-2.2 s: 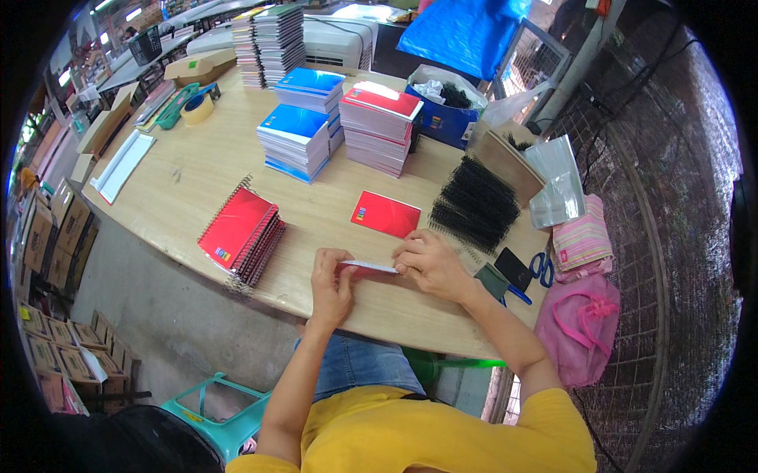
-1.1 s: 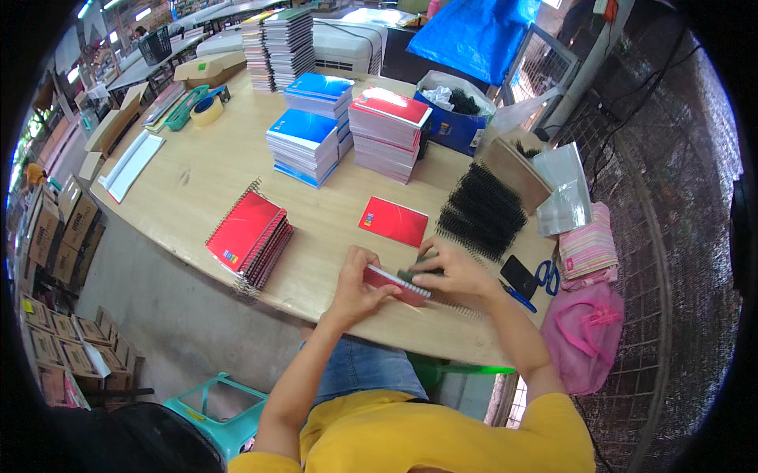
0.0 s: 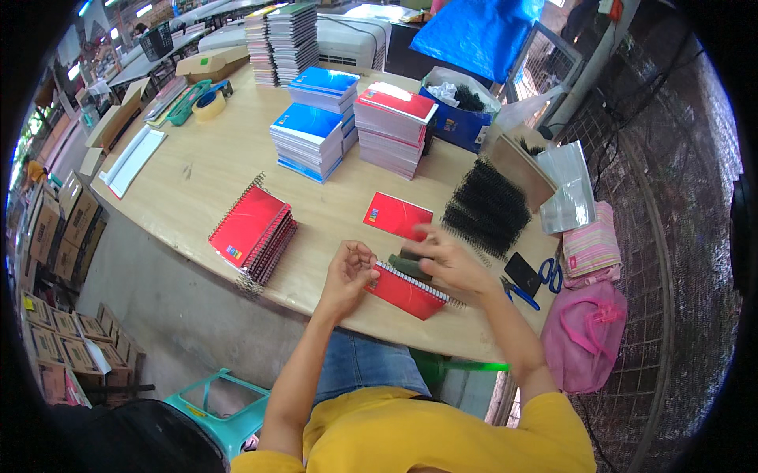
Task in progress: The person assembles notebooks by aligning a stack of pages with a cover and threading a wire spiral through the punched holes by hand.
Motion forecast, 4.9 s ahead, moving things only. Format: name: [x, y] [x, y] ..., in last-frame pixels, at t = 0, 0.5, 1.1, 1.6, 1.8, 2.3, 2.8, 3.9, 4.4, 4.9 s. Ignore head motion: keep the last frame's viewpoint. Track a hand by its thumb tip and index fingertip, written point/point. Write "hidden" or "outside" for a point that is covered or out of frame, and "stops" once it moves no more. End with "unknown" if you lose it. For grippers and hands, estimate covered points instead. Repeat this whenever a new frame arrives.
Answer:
red-covered notebook: [406, 292] [409, 294] [402, 303] [398, 305] [395, 303] [250, 237] [247, 225] stops
red-covered notebook: [398, 216] [398, 216] [398, 216] [398, 216] [398, 216] [398, 216] [398, 216] [394, 245] stops
dark green rubber pad: [411, 266] [476, 292] stops
blue-handled pliers: [516, 293] [512, 298] [438, 264] [423, 270] [414, 290] [477, 277] [503, 312] stops
left hand: [379, 272]/[368, 249] [382, 272]/[365, 232] [383, 279]/[366, 236] [379, 279]/[362, 235] [377, 276]/[363, 238] [273, 189]/[279, 188] [333, 194]/[335, 180] [372, 241]/[371, 220] [386, 244]/[381, 233] [384, 241]/[380, 233]
right hand: [423, 266]/[420, 251] [497, 307]/[516, 285] [430, 267]/[409, 254] [427, 264]/[408, 253] [424, 274]/[409, 255] [485, 286]/[488, 261] [452, 309]/[459, 280] [468, 234]/[467, 225] [449, 241]/[444, 231] [443, 251]/[436, 243]

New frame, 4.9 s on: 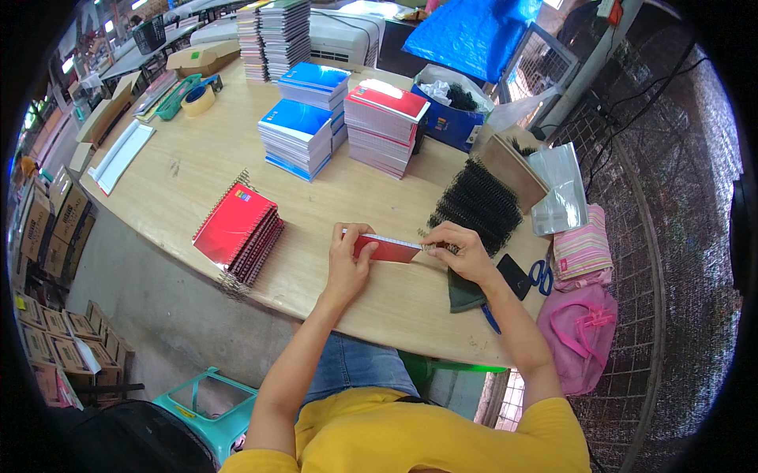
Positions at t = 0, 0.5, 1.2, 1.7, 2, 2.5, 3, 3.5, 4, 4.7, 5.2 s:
red-covered notebook: [386, 248] [388, 249] [381, 253] [400, 253] [388, 249] [390, 249] [350, 254] [380, 276] [394, 280] [391, 281] [394, 290]
black wire spiral: [448, 250] [445, 250] [437, 251] [434, 246] [432, 243] [425, 251] [419, 258] [435, 288] [428, 290] [409, 271] [412, 278]
dark green rubber pad: [465, 292] [465, 292] [465, 292] [465, 292] [465, 292] [465, 292] [477, 288] [418, 267] [417, 256] [394, 252] [394, 252]
blue-handled pliers: [489, 317] [489, 317] [489, 317] [489, 317] [489, 317] [489, 317] [489, 317] [489, 317] [489, 317] [489, 317] [506, 281]
left hand: [372, 242]/[368, 233] [372, 243]/[369, 236] [382, 249]/[367, 239] [389, 252]/[378, 238] [388, 247]/[372, 235] [385, 251]/[375, 238] [357, 256]/[333, 241] [386, 278]/[361, 255] [391, 274]/[370, 254] [364, 263]/[354, 232] [368, 266]/[349, 221]
right hand: [431, 253]/[425, 244] [421, 251]/[422, 238] [417, 253]/[421, 245] [420, 257]/[422, 243] [416, 246]/[418, 239] [415, 255]/[416, 239] [471, 316]/[476, 263] [430, 257]/[411, 260] [412, 263]/[405, 260] [455, 271]/[463, 242] [492, 288]/[500, 270]

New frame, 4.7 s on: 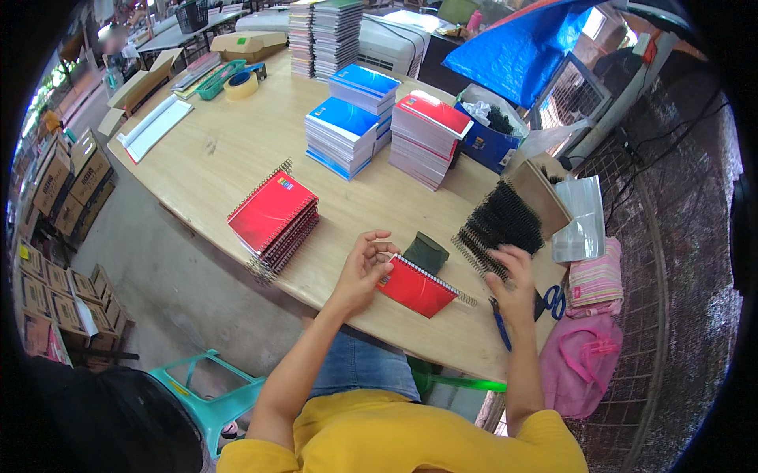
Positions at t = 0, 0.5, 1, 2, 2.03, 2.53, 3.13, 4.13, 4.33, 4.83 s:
red-covered notebook: [416, 286] [418, 295] [412, 301] [268, 208] stops
red-covered notebook: hidden hidden hidden hidden hidden [423, 115] [457, 146] [423, 129] [440, 136] [417, 231]
blue-handled pliers: [501, 323] [525, 295] [455, 250] [511, 319] [511, 319] [542, 322] stops
stack of unbound red notebooks: [426, 140] [426, 140] [426, 140] [426, 140] [426, 140] [418, 138] [454, 166] stops
left hand: [393, 265]/[387, 234] [398, 268]/[385, 223] [396, 271]/[377, 228] [229, 217]/[216, 198] [237, 212]/[224, 189] [391, 172]/[385, 150] [395, 140]/[392, 135] [403, 122]/[385, 104] [417, 127]/[400, 108] [401, 228]/[383, 181]
right hand: [477, 284]/[488, 257] [510, 304]/[520, 288] [442, 271]/[432, 249] [505, 325]/[520, 307] [507, 326]/[521, 307] [469, 158]/[442, 158] [464, 213]/[476, 198] [468, 184]/[495, 167] [462, 182]/[491, 162] [442, 240]/[457, 223]

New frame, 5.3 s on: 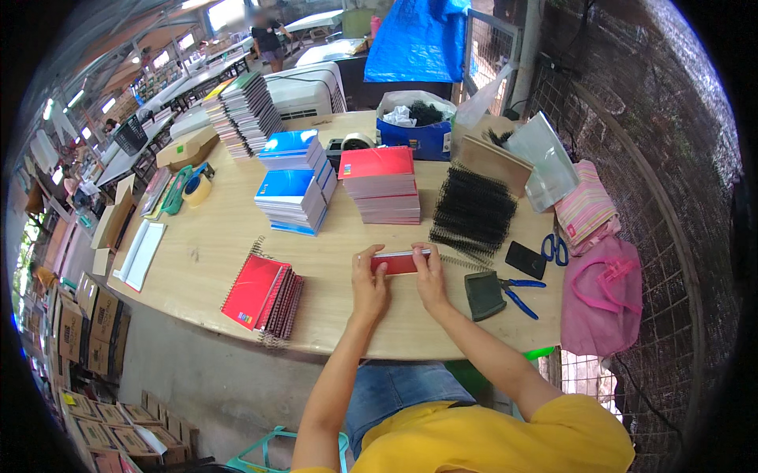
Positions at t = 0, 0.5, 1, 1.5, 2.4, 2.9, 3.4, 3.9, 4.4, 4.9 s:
red-covered notebook: [399, 263] [400, 270] [398, 271] [397, 271] [390, 271] [387, 273] [393, 273] [401, 274] [406, 277] [411, 279]
black wire spiral: [462, 263] [453, 246] [449, 261] [444, 260] [434, 260] [445, 262] [447, 266] [457, 273] [460, 277] [451, 284]
dark green rubber pad: [484, 294] [484, 294] [484, 294] [484, 294] [484, 294] [481, 297] [447, 243] [430, 258] [440, 239] [432, 257]
left hand: [383, 264]/[378, 248] [386, 265]/[379, 260] [384, 265]/[377, 262] [384, 265]/[375, 263] [380, 268]/[370, 264] [390, 268]/[366, 261] [400, 270]/[373, 260] [407, 273]/[380, 261] [410, 274]/[387, 264] [413, 275]/[390, 263]
right hand: [414, 252]/[416, 248] [440, 251]/[434, 239] [436, 265]/[434, 258] [426, 266]/[429, 256] [435, 281]/[413, 256] [506, 316]/[456, 312] [457, 262]/[439, 244] [434, 260]/[420, 245] [442, 250]/[427, 239] [444, 260]/[429, 256]

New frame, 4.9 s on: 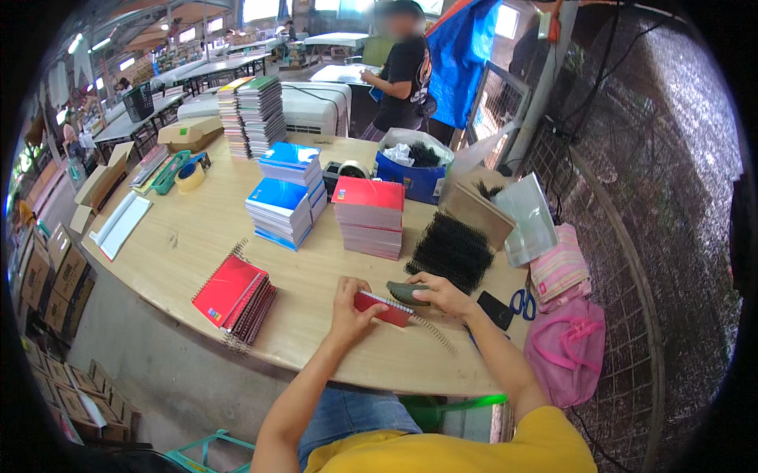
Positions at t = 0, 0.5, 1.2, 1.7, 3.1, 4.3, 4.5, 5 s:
red-covered notebook: [383, 310] [379, 310] [384, 312] [376, 315] [359, 323] [227, 286] stops
black wire spiral: [420, 322] [417, 313] [404, 313] [391, 303] [373, 309] hidden hidden hidden
dark green rubber pad: [409, 292] [402, 286] [382, 292] [382, 303] stops
blue-handled pliers: [473, 337] [473, 337] [473, 337] [473, 337] [356, 273] [463, 341] stops
left hand: [386, 307]/[366, 291] [371, 301]/[357, 289] [366, 302]/[358, 286] [355, 304]/[345, 285] [340, 301]/[320, 270] [190, 282]/[190, 263] [204, 282]/[209, 274] [177, 293]/[176, 281]
right hand: [418, 297]/[404, 292] [415, 290]/[400, 282] [392, 297]/[387, 294] [449, 313]/[456, 294] [365, 287]/[355, 278] [333, 302]/[328, 283] [264, 250]/[259, 253] [263, 259]/[272, 248]

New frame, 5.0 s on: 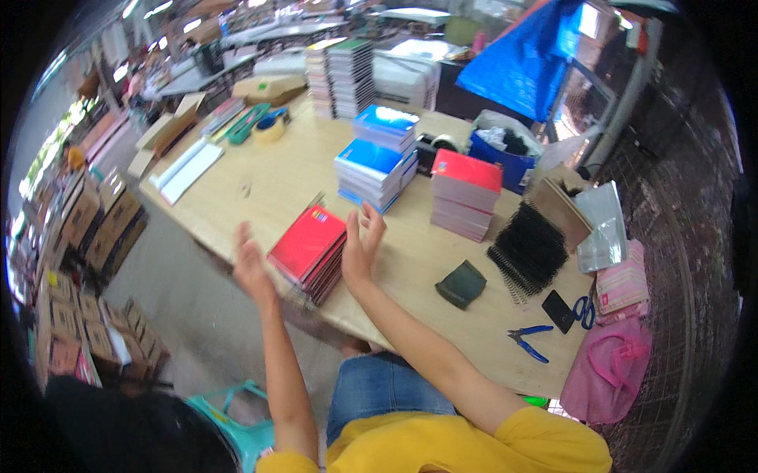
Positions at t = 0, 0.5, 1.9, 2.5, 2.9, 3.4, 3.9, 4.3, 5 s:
red-covered notebook: [467, 170] [455, 165] [438, 304] [438, 303] [434, 305] [430, 305] [442, 310] stops
black wire spiral: hidden hidden [490, 307] [487, 308] [485, 323] [478, 320] [478, 319] [464, 323] [450, 304]
dark green rubber pad: [461, 284] [440, 260] [446, 260] [446, 260] [444, 261] [471, 299] [467, 291] [460, 289] [443, 286]
left hand: [245, 244]/[245, 231] [440, 155]/[422, 157] [425, 297]/[416, 289] [425, 298]/[417, 291] [430, 303]/[415, 292] [435, 305]/[412, 285] [444, 310]/[422, 287] [413, 298]/[412, 289] [410, 298]/[402, 273]
right hand: [347, 220]/[356, 209] [437, 275]/[439, 256] [477, 308]/[474, 300] [466, 310]/[472, 299] [446, 284]/[447, 257] [477, 293]/[465, 297] [468, 289]/[460, 293] [460, 295]/[457, 297] [483, 297]/[482, 274]

